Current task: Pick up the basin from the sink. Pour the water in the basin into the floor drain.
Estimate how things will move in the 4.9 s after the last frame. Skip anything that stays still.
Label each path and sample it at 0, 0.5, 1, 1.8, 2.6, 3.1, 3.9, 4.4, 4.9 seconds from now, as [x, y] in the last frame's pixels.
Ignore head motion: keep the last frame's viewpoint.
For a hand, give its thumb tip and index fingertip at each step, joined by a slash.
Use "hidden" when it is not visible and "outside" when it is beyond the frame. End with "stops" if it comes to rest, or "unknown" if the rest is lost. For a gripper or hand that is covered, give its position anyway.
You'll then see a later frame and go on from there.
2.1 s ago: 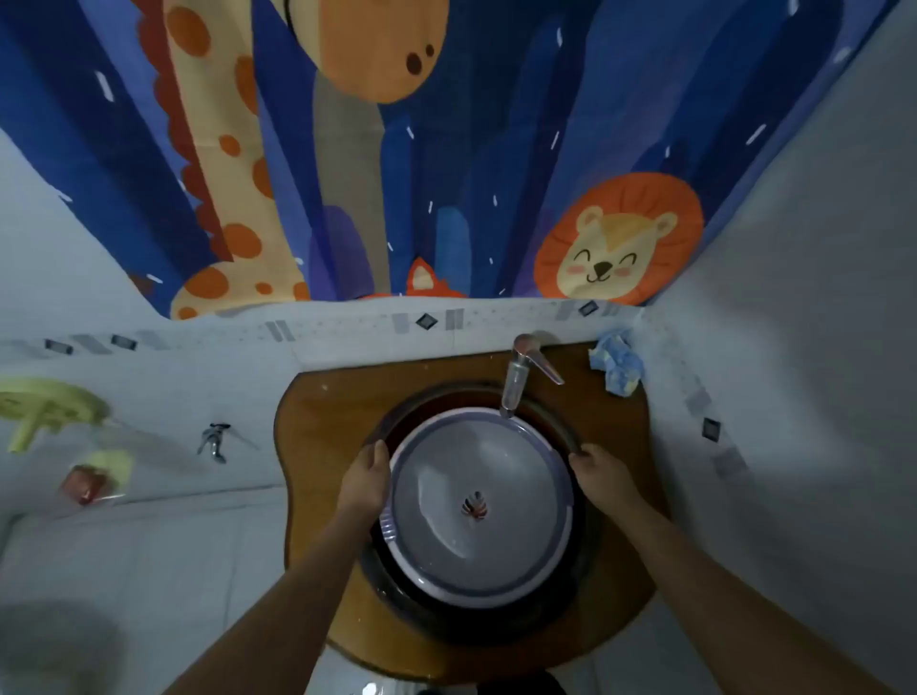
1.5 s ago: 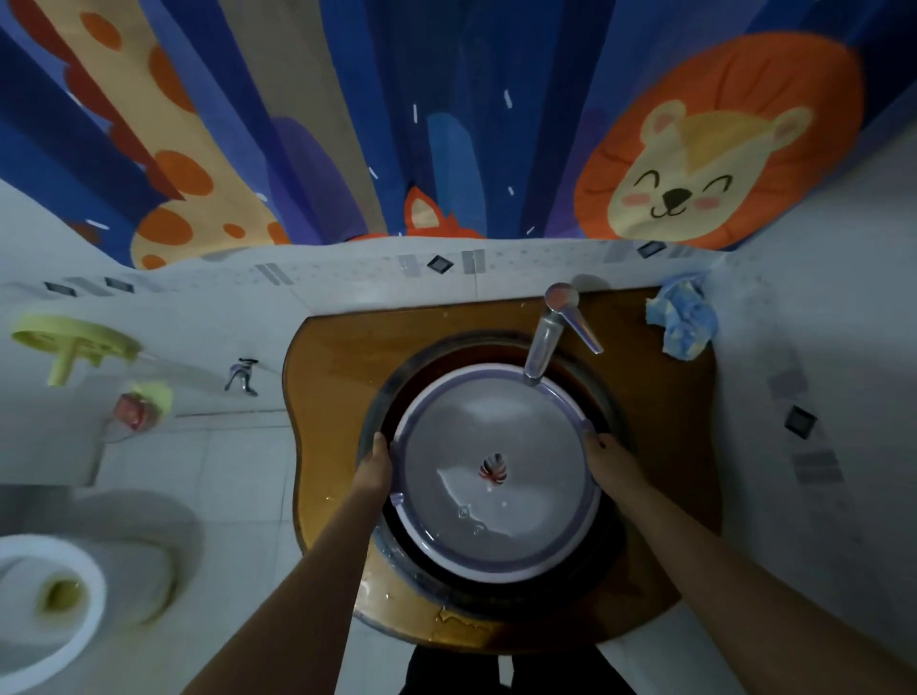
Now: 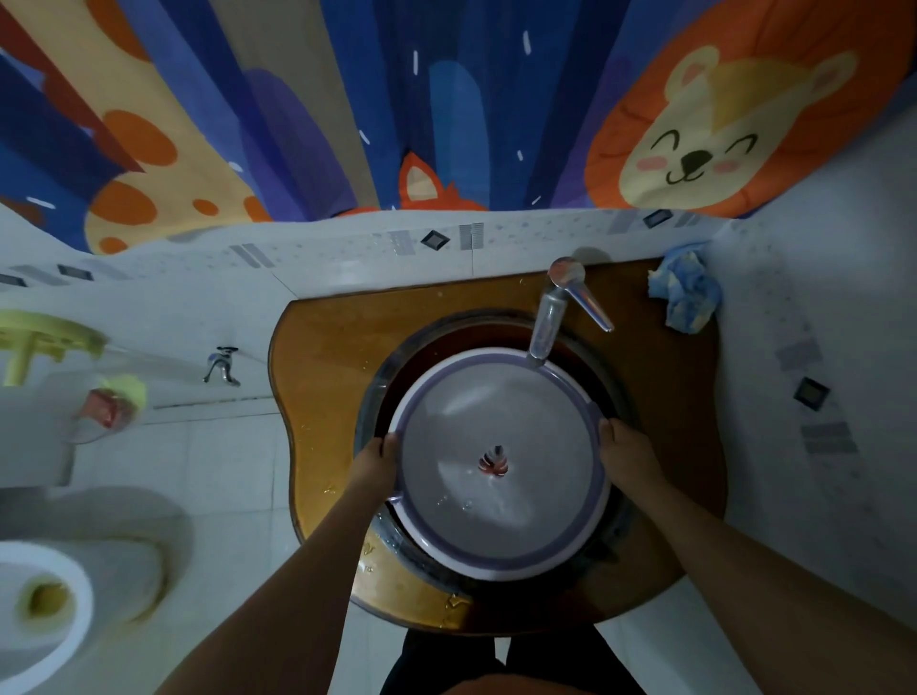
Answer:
white plastic basin with purple rim: [499, 463] [507, 480] [505, 487] [474, 503] [308, 624] [207, 682] [193, 619] [283, 553] [315, 503]
left hand: [393, 431]/[393, 453] [394, 449]/[399, 475] [384, 471]/[393, 491] [334, 508]/[349, 527] [134, 669]/outside outside [81, 670]/[110, 694] [211, 577]/[227, 592] [266, 522]/[271, 531]
right hand: [602, 419]/[596, 445] [614, 426]/[621, 460] [609, 418]/[615, 453] [570, 410]/[581, 445] [394, 498]/[414, 528] [247, 548]/[284, 573] [226, 526]/[258, 549] [309, 493]/[333, 507] [330, 461]/[349, 467]

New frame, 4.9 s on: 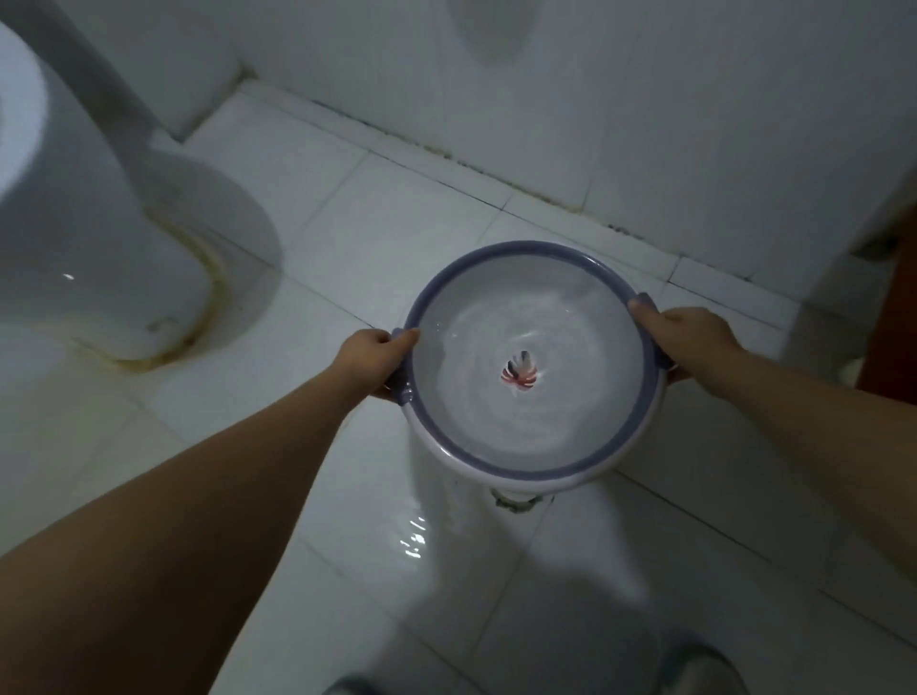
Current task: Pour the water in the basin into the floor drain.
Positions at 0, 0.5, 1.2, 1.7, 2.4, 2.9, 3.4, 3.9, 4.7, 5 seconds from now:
white plastic basin with purple rim: [532, 365] [532, 324] [518, 329] [523, 330] [528, 336] [530, 337] [532, 336] [534, 338] [538, 343] [539, 343]
left hand: [416, 332]/[407, 362] [430, 302]/[419, 322] [418, 311]/[406, 329] [420, 313]/[408, 329] [418, 320]/[409, 335] [417, 320]/[409, 335] [414, 318]/[404, 334] [411, 322]/[403, 337] stops
right hand: [629, 297]/[642, 345] [616, 267]/[633, 299] [612, 269]/[623, 305] [619, 273]/[628, 308] [629, 278]/[636, 316] [636, 277]/[648, 311] [640, 278]/[653, 311] [644, 278]/[654, 313] [649, 281]/[660, 321] [652, 283]/[661, 322]

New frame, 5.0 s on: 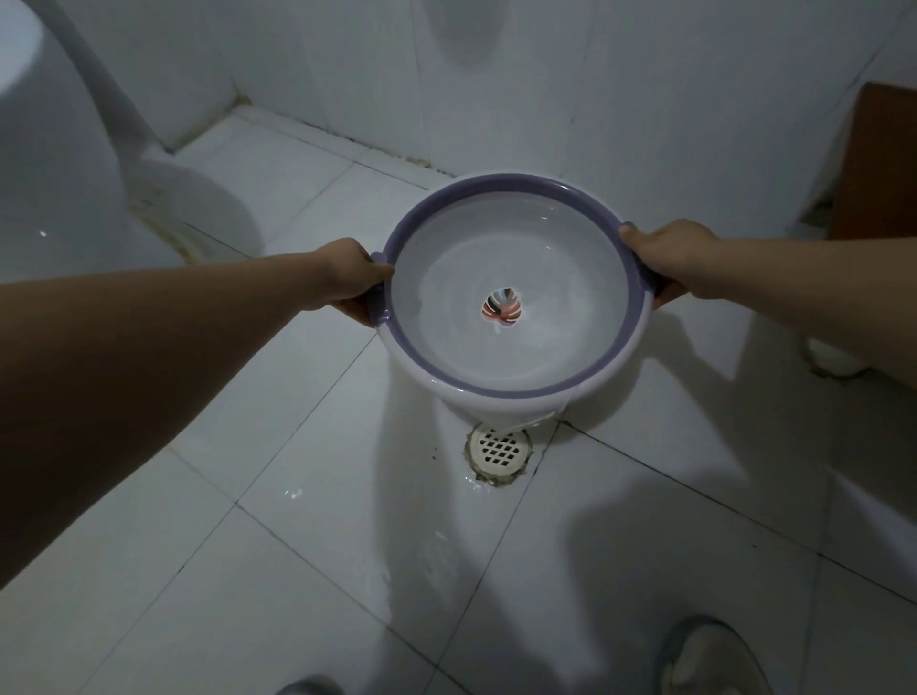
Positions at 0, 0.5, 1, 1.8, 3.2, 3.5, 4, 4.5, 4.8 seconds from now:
right hand: [620, 227]/[632, 272] [618, 230]/[631, 275] [615, 237]/[628, 281] [616, 243]/[629, 288] [617, 242]/[633, 285] [617, 243]/[632, 286] [615, 256]/[633, 284] stops

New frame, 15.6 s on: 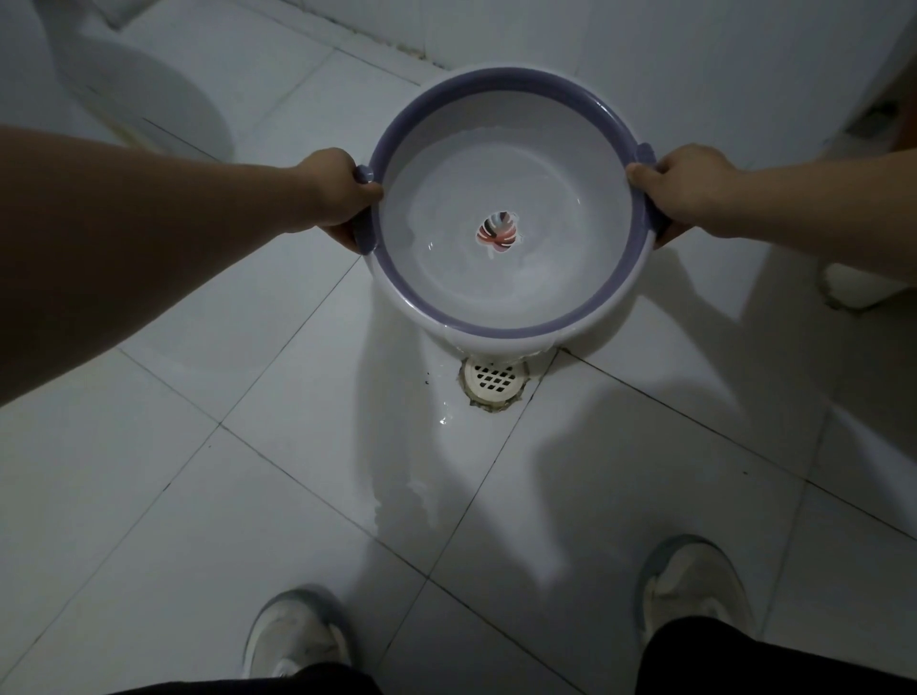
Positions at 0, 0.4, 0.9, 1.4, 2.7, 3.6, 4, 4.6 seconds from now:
right hand: [631, 168]/[642, 208] [627, 168]/[638, 211] [625, 180]/[636, 208] [628, 181]/[638, 209] stops

